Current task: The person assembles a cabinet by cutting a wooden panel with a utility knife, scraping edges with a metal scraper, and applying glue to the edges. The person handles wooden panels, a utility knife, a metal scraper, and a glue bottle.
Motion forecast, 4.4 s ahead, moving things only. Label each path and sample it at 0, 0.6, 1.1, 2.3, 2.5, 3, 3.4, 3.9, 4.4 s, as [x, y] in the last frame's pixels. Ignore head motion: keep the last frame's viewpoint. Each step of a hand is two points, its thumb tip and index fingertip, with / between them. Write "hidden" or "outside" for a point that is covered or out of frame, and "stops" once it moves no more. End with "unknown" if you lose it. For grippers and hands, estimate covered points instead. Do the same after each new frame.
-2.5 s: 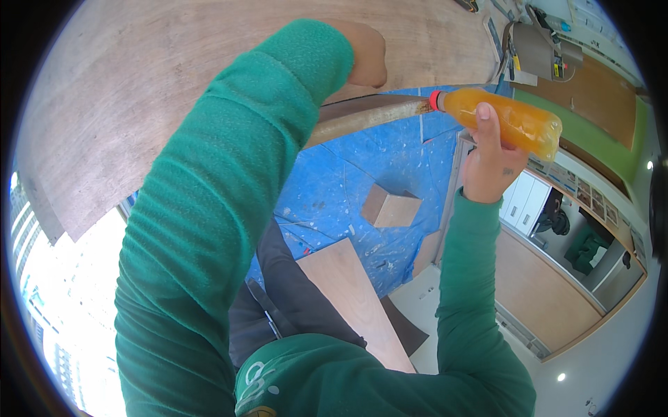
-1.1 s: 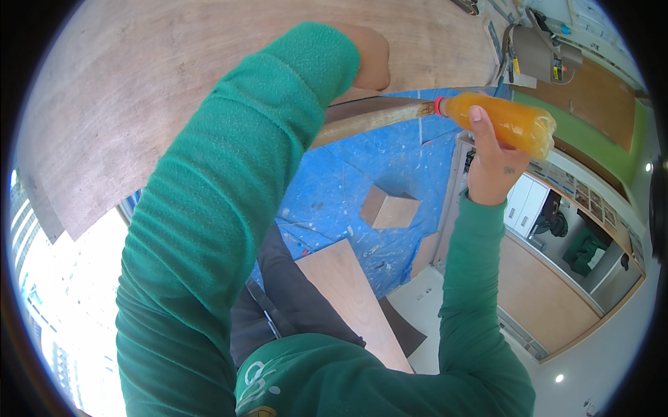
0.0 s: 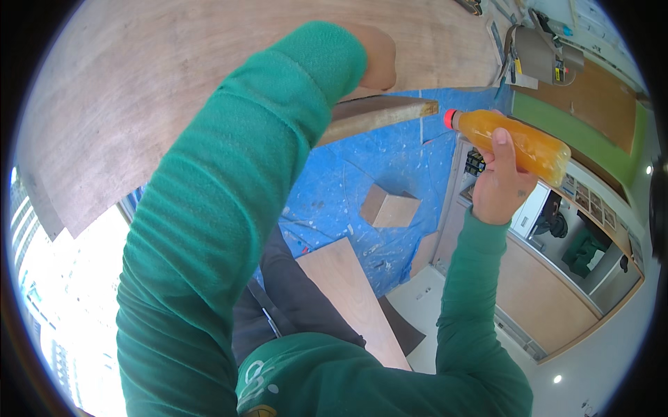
amber glue bottle with red cap: [509, 143] [494, 135] [495, 130] [514, 132] [507, 126] [487, 121] [492, 135] [488, 136] [477, 145]
left hand: [381, 84]/[369, 59] [379, 84]/[368, 58] [381, 84]/[370, 59] [377, 82]/[367, 64] [376, 63]/[367, 51] [379, 51]/[372, 44] stops
right hand: [500, 129]/[517, 117] [475, 124]/[496, 111] [479, 118]/[493, 110] [529, 128]/[521, 116] [533, 133]/[514, 113] [505, 120]/[493, 105] [479, 132]/[496, 118] [466, 130]/[488, 120] [453, 138]/[479, 123]

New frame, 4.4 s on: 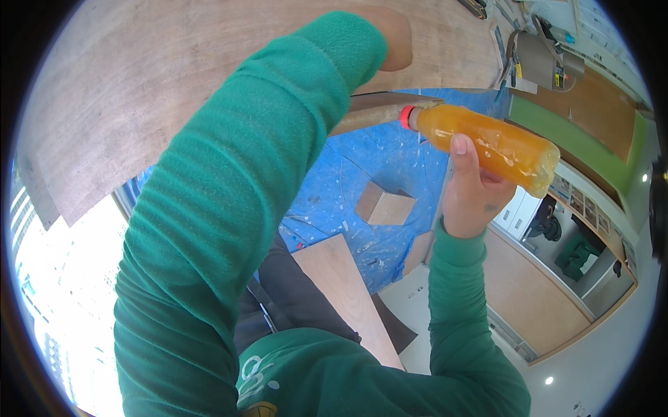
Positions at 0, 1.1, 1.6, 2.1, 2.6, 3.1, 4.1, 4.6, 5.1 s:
amber glue bottle with red cap: [482, 144] [500, 121] [508, 118] [487, 127] [484, 143] [477, 146] [484, 133] [477, 138] [473, 131]
right hand: [461, 136]/[484, 123] [480, 110]/[494, 105] [500, 108]/[509, 103] [505, 130]/[497, 112] [471, 137]/[495, 122] [443, 142]/[481, 130] [458, 125]/[482, 120] [452, 131]/[480, 116] [435, 126]/[465, 110]

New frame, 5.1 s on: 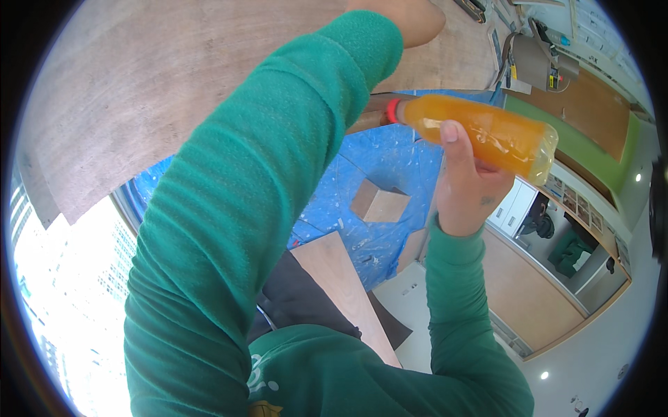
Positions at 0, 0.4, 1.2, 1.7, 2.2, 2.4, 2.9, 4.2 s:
amber glue bottle with red cap: [475, 133] [478, 133] [487, 130] [495, 134] [491, 133] [501, 126] [503, 139] [462, 143]
left hand: [427, 5]/[412, 5] [427, 7]/[412, 8] [427, 6]/[410, 7] [428, 8]/[413, 3] [416, 9]/outside [413, 11]/outside [403, 5]/outside [203, 159]/[201, 125]
right hand: [441, 128]/[467, 114] [446, 127]/[469, 115] [462, 121]/[480, 114] [474, 124]/[491, 118] [460, 127]/[472, 120] [488, 117]/[494, 113] [479, 132]/[486, 125] [486, 146]/[467, 134]

